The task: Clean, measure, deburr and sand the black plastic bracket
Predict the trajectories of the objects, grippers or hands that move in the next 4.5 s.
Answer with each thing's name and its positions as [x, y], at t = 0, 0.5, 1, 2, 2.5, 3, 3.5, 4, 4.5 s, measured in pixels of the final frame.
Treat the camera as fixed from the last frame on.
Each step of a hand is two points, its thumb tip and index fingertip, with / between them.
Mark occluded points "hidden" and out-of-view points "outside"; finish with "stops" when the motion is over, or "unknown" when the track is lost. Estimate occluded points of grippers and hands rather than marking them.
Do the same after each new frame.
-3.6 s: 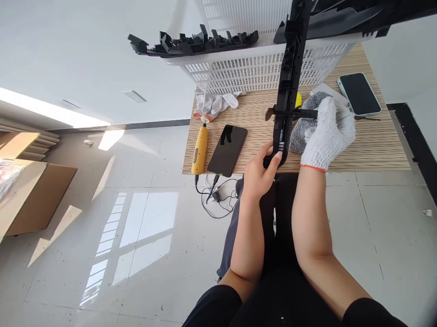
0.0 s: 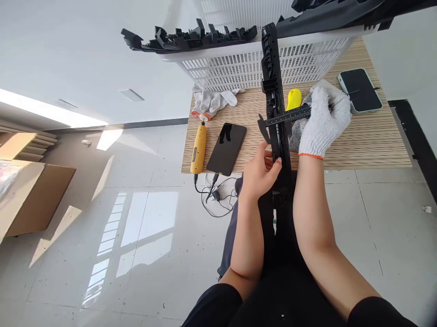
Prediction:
long black plastic bracket: [279, 138] [279, 139] [279, 136] [278, 135] [280, 136] [282, 140] [269, 125] [264, 130] [266, 129]
black caliper: [306, 111] [323, 105] [327, 108] [316, 108] [315, 109] [312, 114] [307, 81] [298, 87] [304, 93]
left hand: [279, 160]/[274, 144] [276, 161]/[273, 143] [277, 161]/[274, 142] [276, 161]/[274, 142] [281, 159]/[275, 142] [281, 156]/[277, 143] [273, 134]/[274, 141] [270, 143]/[269, 139] [272, 145]/[266, 129]
right hand: [318, 91]/[316, 92] [333, 95]/[335, 84] [343, 96]/[357, 82] [323, 100]/[332, 95] [322, 101]/[335, 99] [316, 100]/[329, 94] [318, 72]/[328, 70] [307, 88]/[316, 80] [313, 96]/[319, 90]

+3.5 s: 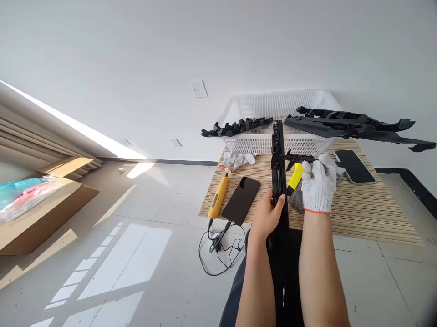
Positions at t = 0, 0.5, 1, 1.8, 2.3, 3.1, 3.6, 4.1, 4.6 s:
black caliper: [307, 159] [301, 162] [306, 165] [314, 164] [316, 166] [306, 166] [307, 164] [305, 164] [315, 169]
left hand: [282, 192]/[282, 197] [280, 199]/[279, 194] [281, 200]/[276, 186] [286, 201]/[281, 185] [287, 202]/[282, 185] [285, 200]/[282, 183] [284, 199]/[280, 184] [282, 199]/[275, 181] [289, 203]/[284, 184]
right hand: [314, 156]/[321, 154] [307, 164]/[313, 160] [313, 168]/[317, 165] [317, 166]/[323, 162] [322, 162]/[320, 165] [312, 158]/[316, 161] [319, 156]/[317, 161] [308, 163]/[310, 157] [327, 159]/[324, 164]

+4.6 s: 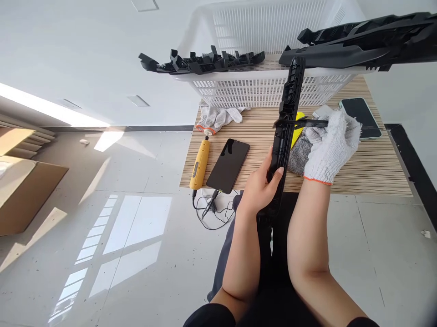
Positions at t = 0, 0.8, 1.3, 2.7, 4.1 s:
long black plastic bracket: [281, 148] [283, 147] [283, 148] [279, 151] [282, 176]
black caliper: [321, 124] [325, 125] [327, 122] [338, 113] [322, 132]
left hand: [284, 169]/[278, 147] [286, 169]/[279, 149] [285, 169]/[281, 150] [284, 170]/[279, 162] [287, 176]/[279, 182]
right hand: [340, 108]/[334, 117] [333, 120]/[339, 116] [322, 131]/[338, 107] [344, 124]/[366, 111] [338, 120]/[342, 131]

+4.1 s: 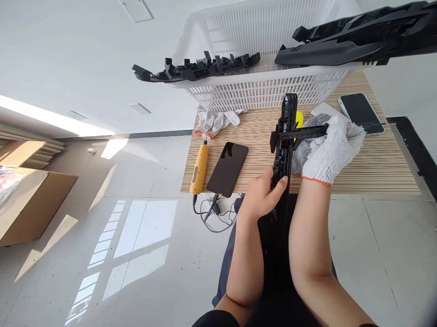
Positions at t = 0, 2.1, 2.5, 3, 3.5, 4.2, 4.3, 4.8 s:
left hand: [287, 178]/[279, 183] [283, 176]/[274, 183] [282, 174]/[272, 183] [281, 173]/[276, 180] [279, 175]/[279, 176] stops
right hand: [336, 118]/[341, 129] [327, 112]/[320, 120] [317, 117]/[313, 122] [327, 114]/[317, 127] [327, 117]/[317, 122] [325, 111]/[323, 112] [317, 111]/[318, 115] [314, 113]/[321, 117]

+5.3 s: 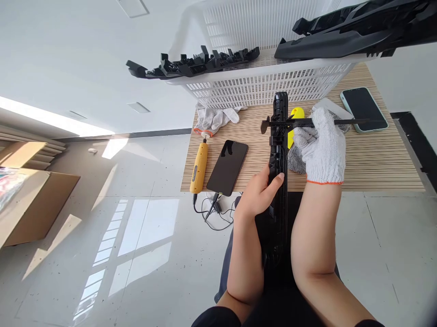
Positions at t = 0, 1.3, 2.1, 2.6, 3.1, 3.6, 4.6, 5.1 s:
long black plastic bracket: [279, 177] [278, 180] [279, 177] [279, 176] [280, 176] [280, 177] [277, 164] [276, 170]
black caliper: [314, 122] [320, 122] [322, 116] [322, 118] [329, 110] [331, 112] [326, 128] [270, 114]
left hand: [282, 174]/[279, 177] [281, 173]/[278, 178] [281, 174]/[281, 177] [281, 174]/[279, 178] [283, 174]/[281, 177] [285, 174]/[274, 183] [280, 169]/[282, 165] [279, 171]/[277, 165]
right hand: [323, 106]/[311, 113] [336, 108]/[323, 117] [344, 103]/[330, 111] [342, 103]/[325, 111] [346, 92]/[336, 106] [357, 94]/[341, 105] [364, 136]/[347, 133] [306, 128]/[303, 132]

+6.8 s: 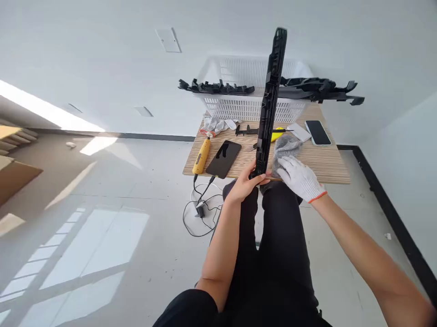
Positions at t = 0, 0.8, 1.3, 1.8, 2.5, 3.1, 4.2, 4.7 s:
long black plastic bracket: [269, 104] [258, 125] [260, 126] [253, 112] [247, 81] [251, 73] [250, 86] [250, 93]
yellow utility knife: [277, 134] [277, 134] hidden hidden [277, 121] [277, 129] [261, 122] hidden
gray cleaning cloth: [285, 150] [293, 164] stops
left hand: [265, 175]/[263, 158] [266, 173]/[260, 157] [266, 171]/[259, 160] [265, 154]/[255, 150] [264, 111]/[260, 117] [260, 122]/[255, 128] [253, 129]/[250, 128] [250, 125]/[249, 124]
right hand: [281, 169]/[278, 162] [275, 140]/[274, 139] [270, 137]/[274, 133] unknown

